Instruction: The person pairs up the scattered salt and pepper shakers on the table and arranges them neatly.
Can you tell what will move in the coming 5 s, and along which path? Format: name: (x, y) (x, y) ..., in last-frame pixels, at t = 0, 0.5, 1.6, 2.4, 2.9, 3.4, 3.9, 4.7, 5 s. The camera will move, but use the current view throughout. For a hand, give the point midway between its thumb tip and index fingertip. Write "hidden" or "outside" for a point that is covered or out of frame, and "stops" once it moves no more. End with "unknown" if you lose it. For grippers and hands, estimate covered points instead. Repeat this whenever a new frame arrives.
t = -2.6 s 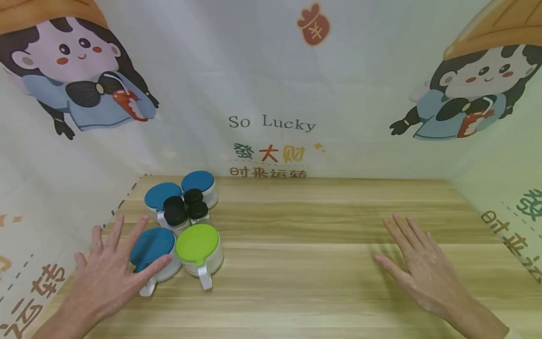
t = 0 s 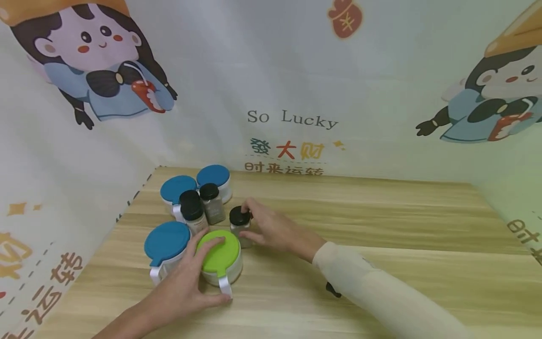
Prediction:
white seasoning pot with green lid: (220, 258) (226, 258) (291, 231) (329, 218) (356, 207) (367, 206) (375, 205) stops
square glass shaker with black cap: (242, 226) (262, 241) (323, 228) (358, 219) (382, 212) (394, 209) (402, 206) stops
left hand: (229, 260) (234, 259) (290, 235) (325, 220) (347, 209) (358, 208) (366, 206) stops
right hand: (237, 219) (257, 233) (313, 221) (347, 208) (370, 201) (381, 198) (389, 195) (391, 195) (395, 193)

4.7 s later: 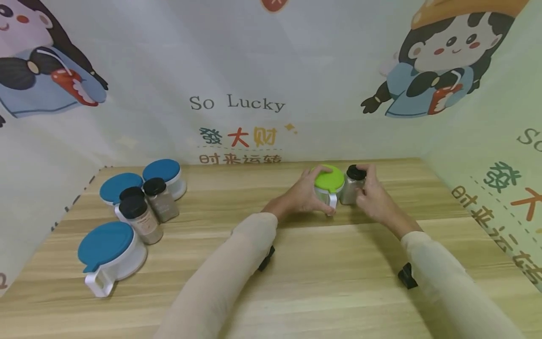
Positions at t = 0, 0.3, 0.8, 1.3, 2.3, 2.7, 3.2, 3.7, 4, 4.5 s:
white seasoning pot with blue lid: (112, 251) (112, 251) (112, 251) (112, 251) (112, 253) (113, 255) (117, 257) (129, 250) (141, 261) (180, 250)
tall round shaker with black cap: (141, 220) (141, 220) (141, 220) (141, 220) (141, 220) (146, 225) (156, 227) (169, 246) (181, 256) (217, 240)
left hand: (323, 190) (323, 187) (288, 184) (245, 183) (102, 245) (113, 252) (121, 253) (136, 247) (149, 256) (188, 246)
right hand: (346, 177) (349, 174) (330, 187) (271, 194) (151, 215) (143, 215) (147, 214) (160, 228) (170, 240) (207, 230)

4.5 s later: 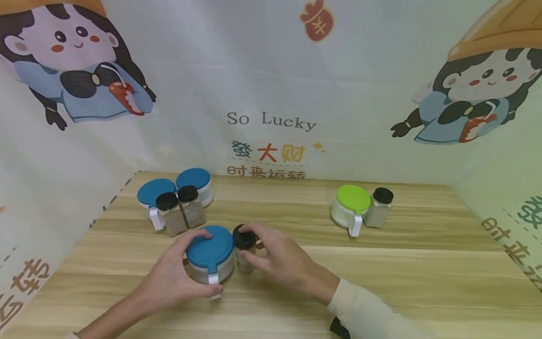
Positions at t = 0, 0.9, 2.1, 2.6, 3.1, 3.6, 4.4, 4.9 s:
white seasoning pot with blue lid: (211, 254) (265, 213) (275, 200) stops
tall round shaker with black cap: (246, 249) (292, 216) (299, 198) stops
left hand: (217, 251) (263, 212) (270, 201) (271, 201) (259, 180) (230, 148) (158, 180) (156, 194)
right hand: (237, 237) (282, 204) (289, 187) (290, 187) (289, 184) (257, 178) (174, 204) (171, 212)

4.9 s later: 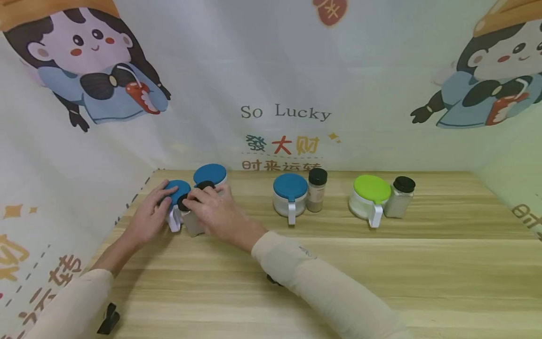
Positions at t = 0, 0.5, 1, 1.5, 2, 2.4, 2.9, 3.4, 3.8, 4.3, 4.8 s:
white seasoning pot with blue lid: (176, 199) (172, 206) (166, 238) (166, 242) (185, 245) (209, 255) (249, 261) (326, 256) (374, 246) (389, 244) (390, 241)
square glass shaker with black cap: (191, 217) (191, 231) (204, 239) (211, 240) (229, 230) (243, 244) (286, 251) (361, 251) (407, 245) (423, 244) (424, 240)
left hand: (175, 190) (169, 197) (171, 235) (173, 240) (192, 243) (217, 252) (256, 258) (325, 254) (366, 246) (382, 245) (383, 241)
right hand: (189, 208) (186, 222) (198, 230) (206, 231) (219, 218) (233, 228) (273, 237) (342, 238) (385, 233) (401, 232) (402, 228)

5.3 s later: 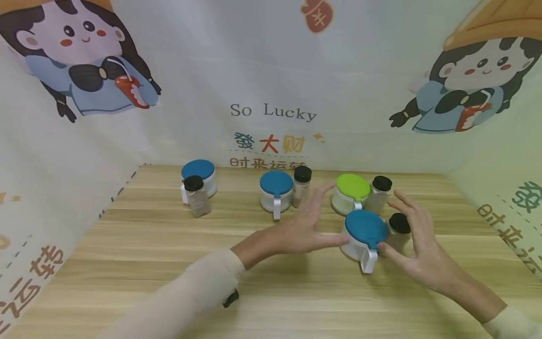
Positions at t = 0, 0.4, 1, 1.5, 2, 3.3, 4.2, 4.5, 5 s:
white seasoning pot with blue lid: (200, 178) (200, 178) (200, 178) (200, 177) (194, 187) (187, 204) (188, 206) (198, 216) (226, 228)
square glass shaker with black cap: (197, 196) (197, 196) (197, 196) (197, 197) (205, 202) (214, 203) (218, 206) (228, 208) (258, 225)
left hand: (331, 207) (264, 170) (195, 148) (190, 169) (190, 191) (186, 205) (191, 206) (199, 217) (225, 229)
right hand: (366, 221) (317, 206) (225, 196) (197, 188) (202, 196) (208, 193) (211, 195) (221, 200) (250, 215)

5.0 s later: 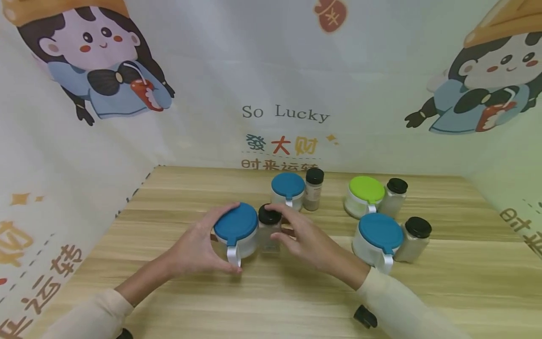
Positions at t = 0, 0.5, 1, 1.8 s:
white seasoning pot with blue lid: (237, 230) (267, 233) (284, 235) (289, 231)
square glass shaker with black cap: (269, 227) (299, 233) (314, 235) (318, 232)
left hand: (237, 230) (265, 234) (281, 235) (286, 233)
right hand: (262, 217) (290, 223) (304, 225) (309, 224)

